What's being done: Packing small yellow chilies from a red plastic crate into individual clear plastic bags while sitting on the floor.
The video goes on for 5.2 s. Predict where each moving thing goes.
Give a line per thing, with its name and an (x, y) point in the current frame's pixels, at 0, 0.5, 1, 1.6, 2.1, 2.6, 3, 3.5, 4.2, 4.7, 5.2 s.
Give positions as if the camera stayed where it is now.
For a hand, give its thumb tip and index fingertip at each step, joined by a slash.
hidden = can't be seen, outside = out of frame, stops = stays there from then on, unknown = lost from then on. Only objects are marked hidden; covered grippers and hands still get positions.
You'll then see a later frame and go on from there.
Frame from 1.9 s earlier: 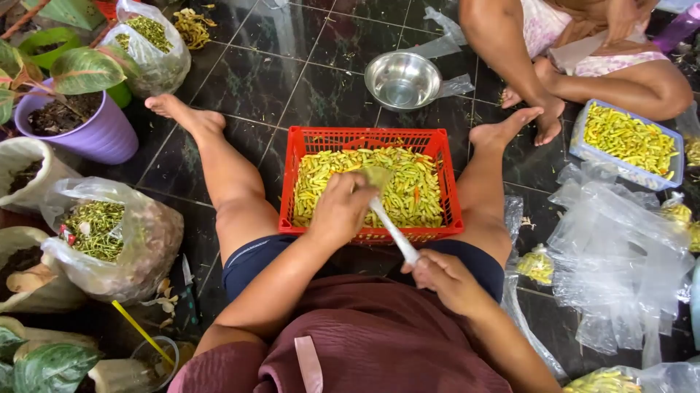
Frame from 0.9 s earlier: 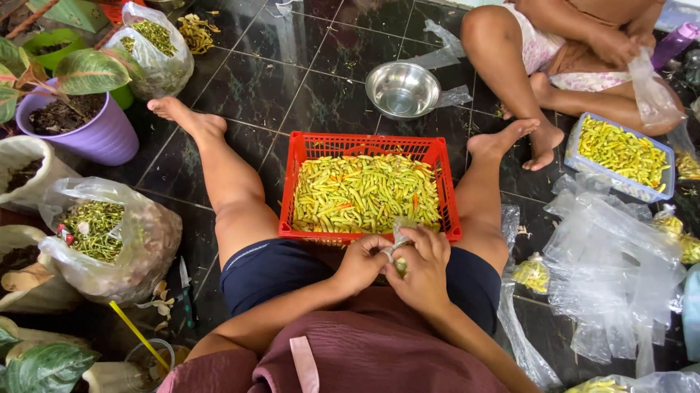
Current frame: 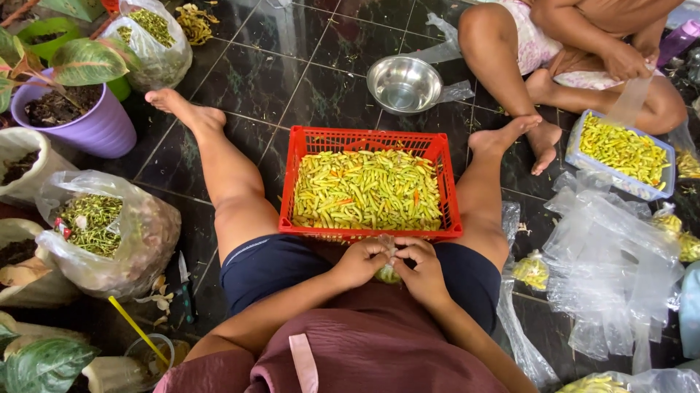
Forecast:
small clear bag of chilies: (387, 269) (389, 275) (469, 256) (587, 236) stops
small clear plastic chili bag: hidden hidden hidden hidden hidden hidden hidden (467, 252) (417, 236) (440, 210) (380, 229)
left hand: (386, 256)/(389, 261) (390, 254)/(406, 250) (377, 257)/(377, 239) (371, 264)/(369, 248) (373, 267)/(370, 258) (372, 266)/(369, 260) (373, 264)/(373, 258) (393, 260)/(400, 243) (385, 265)/(371, 261) (381, 252)/(385, 257) (375, 245)/(381, 249)
right hand: (393, 259)/(395, 258) (397, 255)/(400, 259) (512, 244)/(505, 241) (510, 277)/(518, 276) (516, 285)/(534, 283) (521, 296)/(530, 298) (495, 275)/(490, 274) (406, 250)/(396, 247) (401, 253)/(405, 252) (402, 261)/(401, 251) (397, 271)/(396, 273)

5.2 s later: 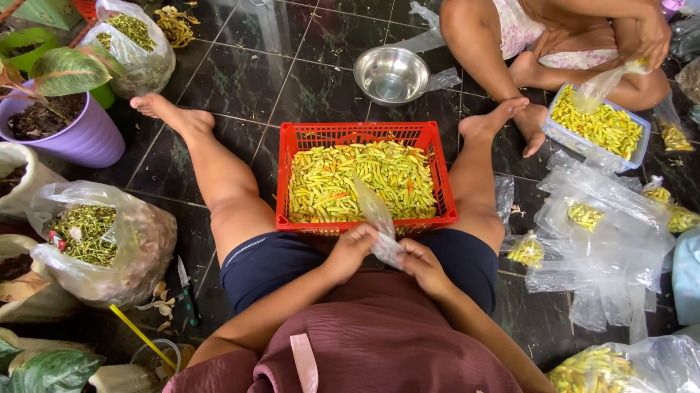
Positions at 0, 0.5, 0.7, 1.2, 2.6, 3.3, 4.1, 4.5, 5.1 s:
small clear plastic chili bag: (377, 219) (390, 226) (375, 227) (371, 220) (366, 213) (344, 160) (356, 169) (366, 169) (359, 158)
handful of yellow chilies: hidden hidden hidden hidden hidden hidden (383, 129) (373, 140) (365, 131)
left hand: (374, 236)/(380, 239) (375, 237)/(380, 234) (386, 251)/(388, 248) (366, 226)/(370, 233) (374, 220)/(374, 208) (354, 164)/(349, 154) (361, 174)/(358, 165) (371, 177)/(372, 164) (368, 171)/(357, 127)
right hand: (397, 259)/(396, 261) (386, 259)/(387, 252) (399, 248)/(394, 249) (394, 243)/(391, 237) (372, 226)/(359, 221) (351, 177)/(375, 153) (382, 132)/(388, 117) (369, 147)/(376, 133) (366, 138)/(365, 128)

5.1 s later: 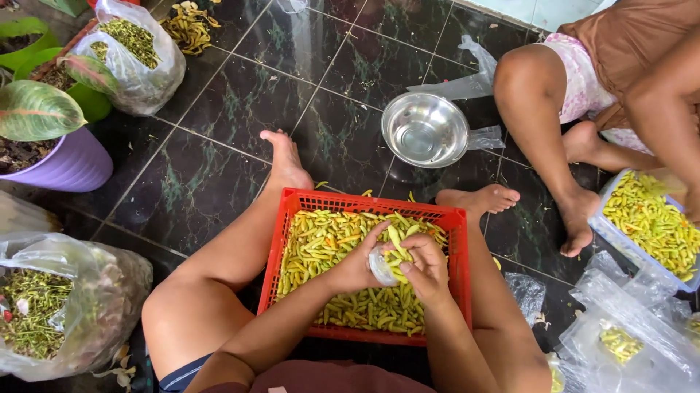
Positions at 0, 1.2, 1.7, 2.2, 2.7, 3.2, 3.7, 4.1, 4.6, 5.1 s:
small clear plastic chili bag: (383, 265) (362, 261) (363, 268) (362, 276) (381, 280) (380, 284) (371, 281) (365, 276) (366, 271) (369, 280)
handful of yellow chilies: (397, 251) (366, 259) hidden hidden hidden hidden hidden hidden hidden hidden
handful of yellow chilies: hidden hidden hidden (428, 241) (396, 256) (380, 272) (370, 270) (360, 269) hidden hidden
handful of yellow chilies: hidden hidden hidden hidden hidden hidden hidden hidden (414, 248) (376, 265)
left hand: (391, 286)/(387, 219) (376, 280)/(348, 214) (380, 286)/(357, 224) (375, 293)/(356, 233) (392, 293)/(374, 233) (388, 295)/(368, 229) (382, 295)/(356, 228) (378, 284)/(345, 227) (370, 288)/(346, 229) (378, 290)/(355, 227)
right hand: (397, 264)/(398, 246) (363, 286)/(387, 243) (344, 291)/(361, 260) (423, 249)/(430, 229) (401, 268)/(406, 252) (412, 285)/(400, 269) (383, 264)/(394, 237) (368, 275)/(367, 253) (409, 255)/(409, 241) (376, 281)/(372, 272)

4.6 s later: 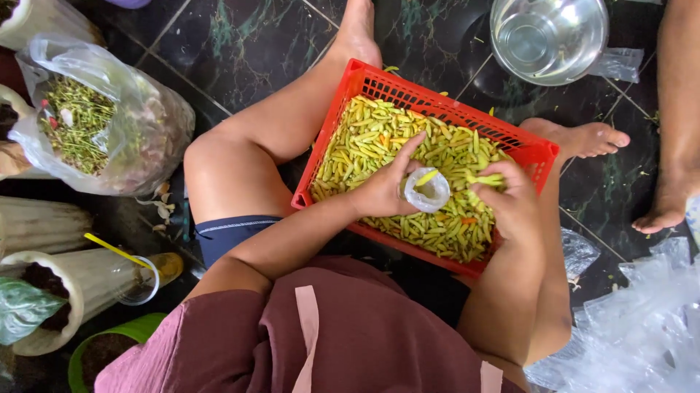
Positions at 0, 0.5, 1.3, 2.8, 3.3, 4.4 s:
small clear plastic chili bag: (427, 190) (426, 200) (427, 201) (438, 193) (434, 190) (412, 187)
handful of yellow chilies: (485, 181) (447, 189) (437, 198) hidden hidden hidden
left hand: (423, 209)/(421, 135) (432, 213)/(433, 137) (427, 220)/(444, 144) (428, 185)/(445, 153) (423, 169)/(437, 142) (391, 159)/(393, 147)
right hand: (475, 187)/(482, 172) (439, 206)/(440, 195) (438, 220)/(437, 180) (454, 174)/(455, 158) (443, 180)/(453, 160) (431, 190)/(438, 165)

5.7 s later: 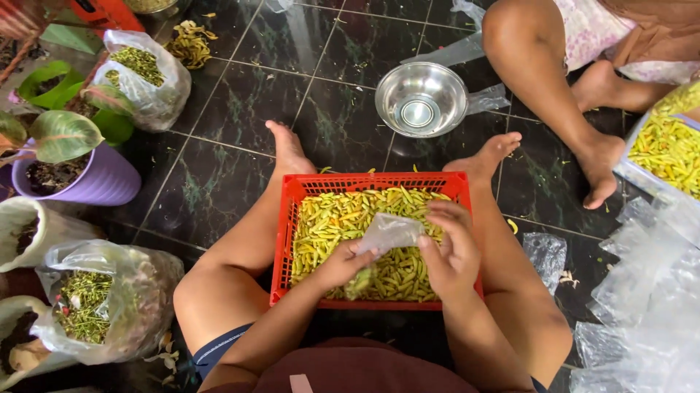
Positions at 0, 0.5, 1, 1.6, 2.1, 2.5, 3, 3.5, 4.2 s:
small clear plastic chili bag: (376, 249) (356, 264) (354, 290) (363, 235) (365, 234) (364, 229) (360, 227) (365, 272) (612, 194)
left hand: (374, 259)/(378, 256) (352, 264)/(354, 254) (369, 254)/(370, 252) (358, 235)/(364, 231) (370, 244)/(369, 242) (363, 235)/(366, 237) (363, 233)/(367, 234) (367, 236)/(379, 232) (393, 265)/(393, 245)
right hand: (418, 235)/(423, 215) (391, 256)/(382, 248) (378, 245)/(375, 253) (360, 244)/(365, 240) (375, 234)/(376, 232) (368, 237)/(370, 233) (369, 233)/(377, 232) (377, 231)/(382, 233) (611, 217)/(613, 223)

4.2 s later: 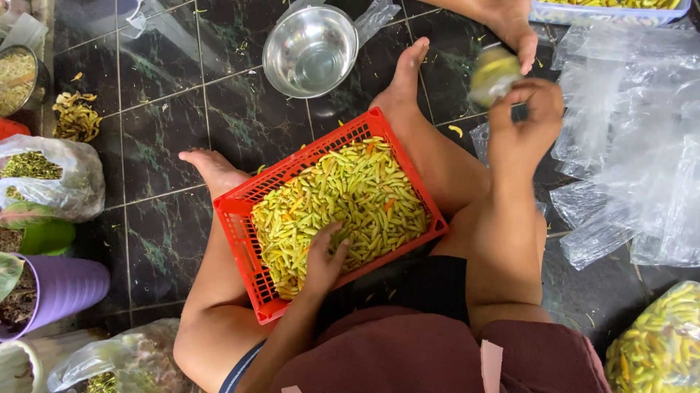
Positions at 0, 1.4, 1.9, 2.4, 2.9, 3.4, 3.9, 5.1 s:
small clear plastic chili bag: (493, 76) (525, 92) (525, 92) (525, 92) (525, 92) (525, 92) (525, 92) hidden
empty clear plastic bag: hidden (401, 188) (388, 184) (366, 182) (336, 194) (337, 199) (335, 200) (327, 199)
left hand: (348, 241)/(340, 223) (349, 232)/(341, 218) (348, 234)/(346, 223) (331, 230)/(329, 231) (312, 231)/(314, 228) (324, 230)/(329, 231) (339, 231)/(337, 226) (338, 233)/(335, 231)
right hand: (500, 101)/(504, 107) (346, 228)/(339, 230) (342, 229)/(339, 231) (355, 214)/(350, 198) (341, 238)/(339, 233) (343, 216)/(343, 220) (344, 215)/(341, 218) (344, 231)/(341, 231)

